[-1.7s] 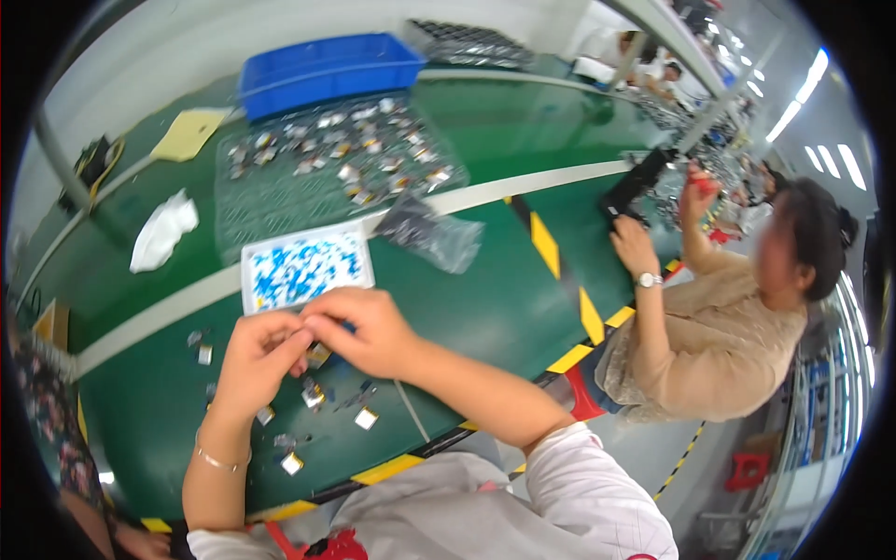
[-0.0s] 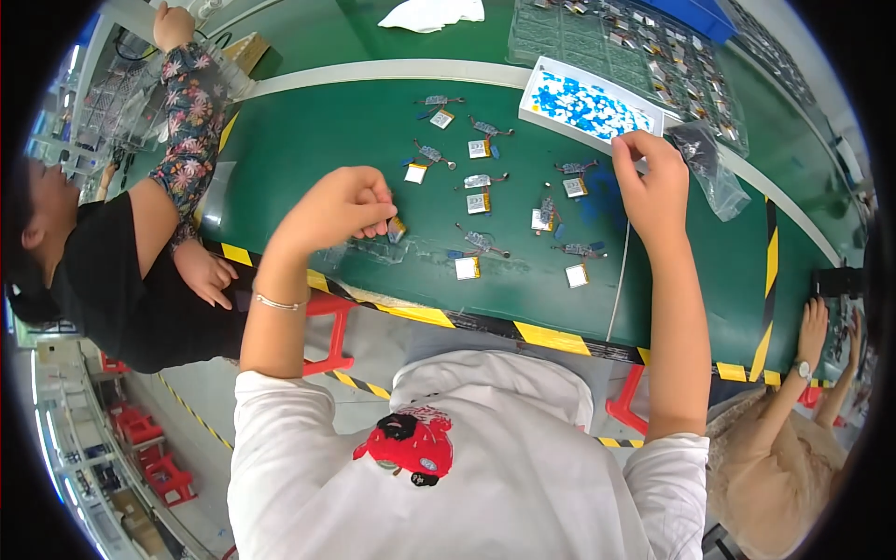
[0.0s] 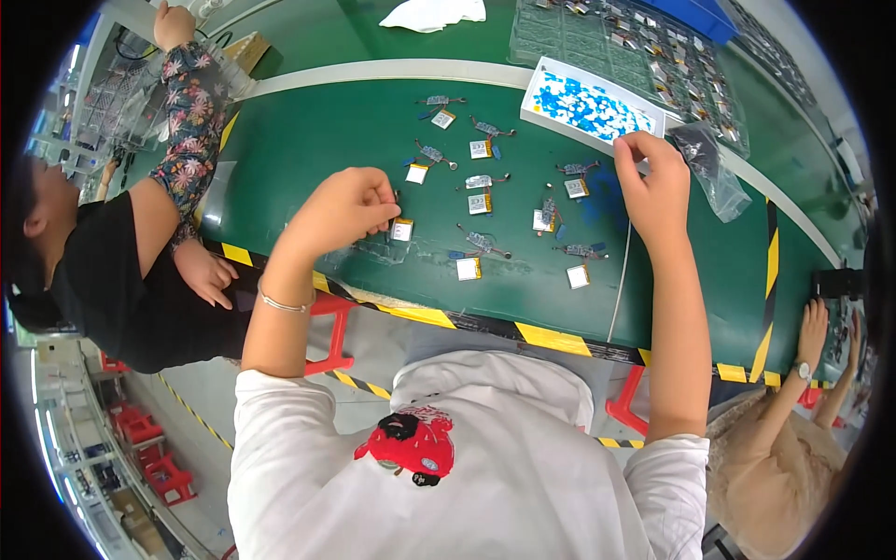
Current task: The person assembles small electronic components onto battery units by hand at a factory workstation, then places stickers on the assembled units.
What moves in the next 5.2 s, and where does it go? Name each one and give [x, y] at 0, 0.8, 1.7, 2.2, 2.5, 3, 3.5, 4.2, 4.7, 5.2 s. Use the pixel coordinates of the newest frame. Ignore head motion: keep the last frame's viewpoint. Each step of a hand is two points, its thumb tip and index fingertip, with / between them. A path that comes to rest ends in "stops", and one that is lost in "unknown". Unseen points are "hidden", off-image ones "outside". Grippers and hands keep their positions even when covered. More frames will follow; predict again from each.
silver battery with wired circuit board: [402, 230] [421, 216] [427, 207] stops
silver battery with wired circuit board: outside outside outside outside hidden hidden hidden hidden hidden [548, 55]
left hand: [396, 217]/[392, 213] [419, 202]/[422, 188] [484, 19]/[485, 6] outside outside outside [536, 1]/outside outside/[531, 2] outside [536, 25]/[546, 28]
right hand: [619, 143]/[622, 145] [614, 148]/[617, 146] [566, 169]/[583, 178] [560, 198]/[577, 199] [563, 202]/[572, 195] [564, 201]/[575, 194] [560, 206]/[570, 199] [547, 194]/[560, 198] [542, 197]/[556, 196] [550, 176]/[561, 180]

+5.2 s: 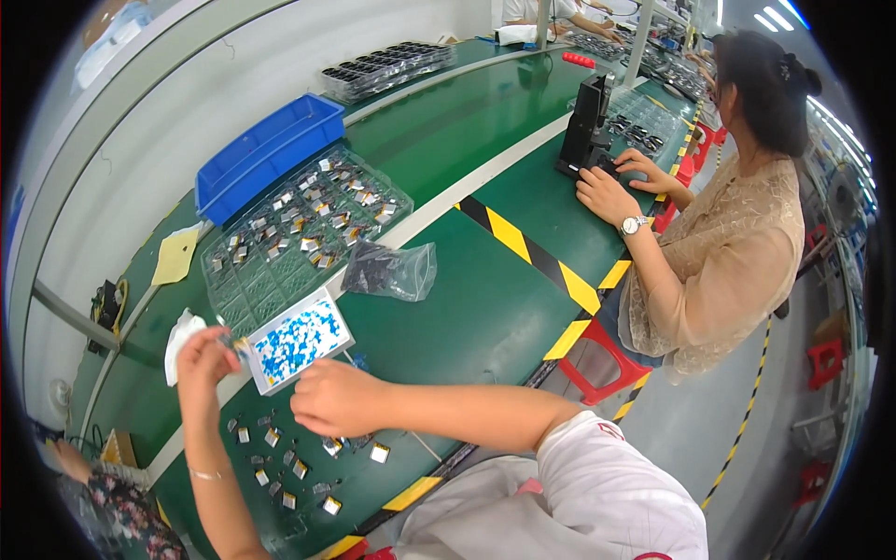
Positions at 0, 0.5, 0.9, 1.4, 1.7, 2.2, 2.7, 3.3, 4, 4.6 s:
silver battery with wired circuit board: [241, 346] [271, 398] [302, 441] [317, 453] [321, 454] [322, 451] [318, 452] [283, 415] [257, 384] [258, 402]
left hand: [216, 342]/[223, 332] [277, 435]/[284, 432] [298, 430]/[299, 422] [305, 438]/[310, 427] [311, 442]/[316, 437] [315, 445]/[311, 441] [314, 451]/[303, 443] [300, 449]/[295, 443] [243, 375]/[245, 370] [227, 400]/[215, 389]
right hand: [306, 422]/[314, 416] [287, 441]/[288, 430] [301, 415]/[292, 412] [311, 419]/[301, 413] [314, 425]/[302, 418] [319, 430]/[307, 425] [307, 427]/[302, 423] [313, 349]/[317, 345] [340, 306]/[342, 294] [348, 300]/[343, 286]

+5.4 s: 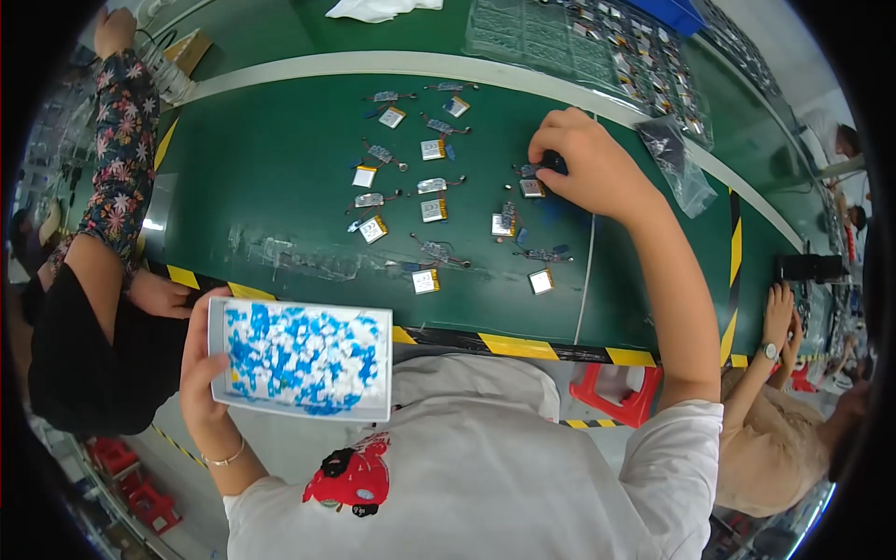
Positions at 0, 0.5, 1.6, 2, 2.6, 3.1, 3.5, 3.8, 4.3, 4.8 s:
white box of blue and white stickers: [301, 358] [333, 403] [421, 373] [429, 374] [444, 370] [467, 368] [477, 366] [489, 372] [526, 382] [543, 379]
silver battery with wired circuit board: [531, 186] [527, 114] stops
silver battery with wired circuit board: [504, 224] [504, 224] [488, 137] [496, 132] stops
silver battery with wired circuit board: [540, 281] [540, 281] [540, 281] [540, 281] [581, 179] [570, 123] stops
pile of blue film scraps: [563, 210] [563, 210] [563, 210] [563, 210] [563, 210] [563, 210] [561, 190] [563, 213] [566, 253] [568, 295]
left hand: [222, 355]/[226, 279] [280, 412]/[267, 352] [366, 358]/[366, 327] [376, 356]/[379, 330] [391, 356]/[395, 330] [414, 356]/[419, 335] [425, 351]/[428, 331] [437, 357]/[445, 339] [482, 375]/[492, 347] [507, 373]/[516, 337]
right hand: [546, 171]/[538, 155] [528, 88]/[528, 81] [504, 133]/[502, 127] [569, 144]/[573, 123] [603, 168]/[600, 162] [622, 134]/[628, 115] [552, 237]/[585, 155] [524, 266]/[532, 170] [542, 374]/[545, 274] [598, 294]/[583, 282]

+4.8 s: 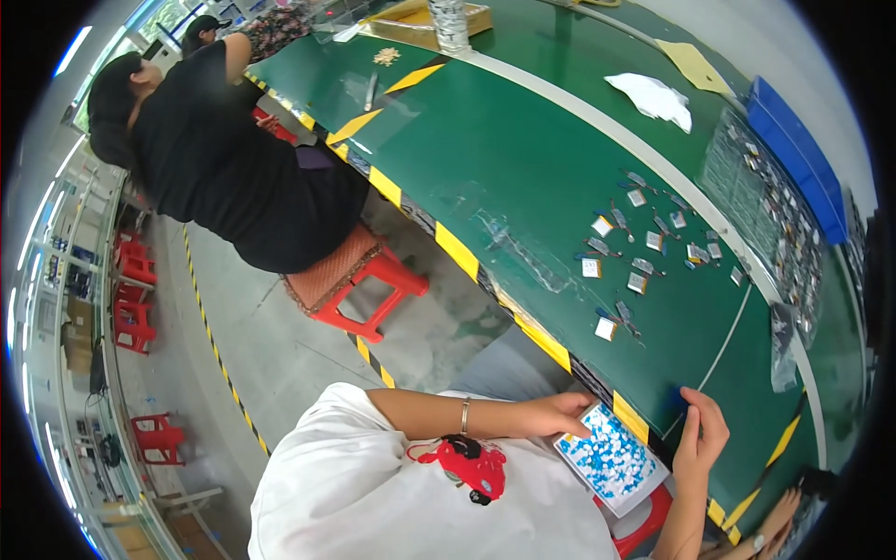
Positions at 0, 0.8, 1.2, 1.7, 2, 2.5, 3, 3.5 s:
white box of blue and white stickers: [610, 458] [614, 457] [606, 458] [607, 465] [610, 470] [620, 490] [623, 481] [628, 480]
pile of blue film scraps: [676, 396] [679, 394] [680, 392] [670, 402] [651, 432] [622, 471] [630, 469] [639, 467]
left hand: [589, 437]/[607, 415] [595, 436]/[613, 419] [587, 434]/[604, 415] [584, 436]/[598, 423] [588, 445]/[603, 432] [597, 471]/[612, 453] [597, 465]/[617, 442] [604, 463]/[618, 442]
right hand: [694, 408]/[688, 394] [700, 398]/[690, 389] [694, 398]/[684, 384] [663, 418]/[671, 377] [648, 455]/[660, 414] [625, 508]/[637, 478] [627, 480]/[631, 462] [612, 486]/[622, 471]

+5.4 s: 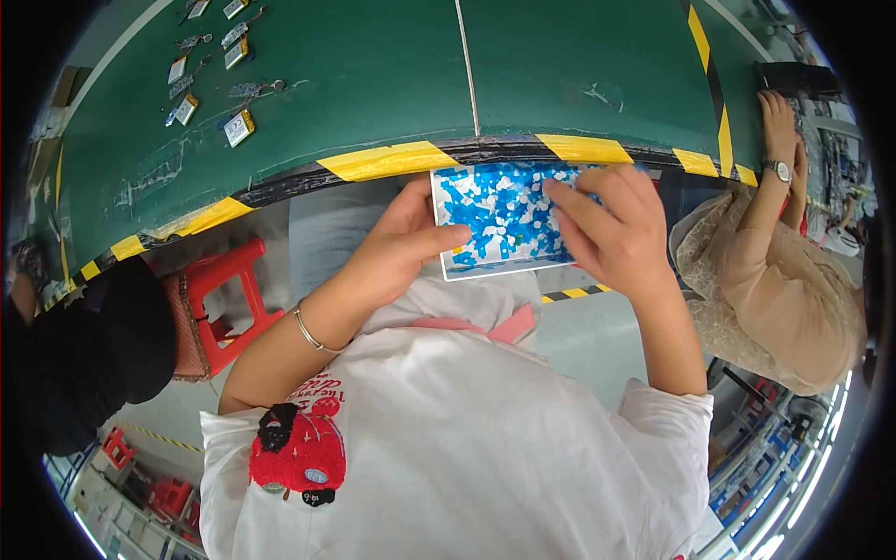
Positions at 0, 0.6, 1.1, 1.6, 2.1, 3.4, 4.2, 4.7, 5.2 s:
white box of blue and white stickers: [515, 218] [524, 215] [542, 251] [508, 206] [511, 203] outside outside stops
pile of blue film scraps: [511, 203] [522, 204] [527, 242] hidden hidden hidden hidden hidden hidden
left hand: [471, 230]/[467, 174] [474, 225]/[472, 172] [486, 265]/[489, 203] [464, 223]/[467, 181] [462, 219]/[464, 164] outside outside outside outside
right hand: [573, 208]/[555, 189] [563, 171]/[586, 137] [564, 262]/[565, 255] [531, 204]/[523, 168] [531, 197]/[521, 168] outside outside outside outside

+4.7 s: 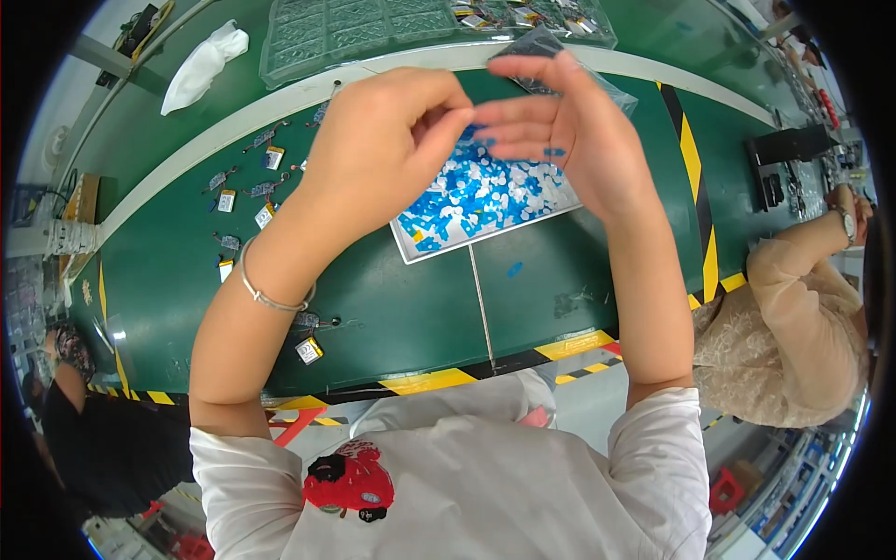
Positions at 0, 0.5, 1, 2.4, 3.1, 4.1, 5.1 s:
white box of blue and white stickers: [483, 196] [483, 196] [483, 196] [483, 196] [483, 196] [483, 196] [496, 183]
left hand: [464, 128]/[457, 125] [481, 168]/[470, 165] [478, 148]/[465, 137] [468, 160]/[426, 164] [441, 163]/[439, 158] [490, 295]/[498, 283] [480, 400]/[495, 384]
right hand: [560, 57]/[490, 75] [612, 52]/[503, 64] [576, 52]/[489, 88] [515, 103]/[519, 110] [558, 421]/[556, 405] [568, 226]/[583, 220] [608, 126]/[601, 123]

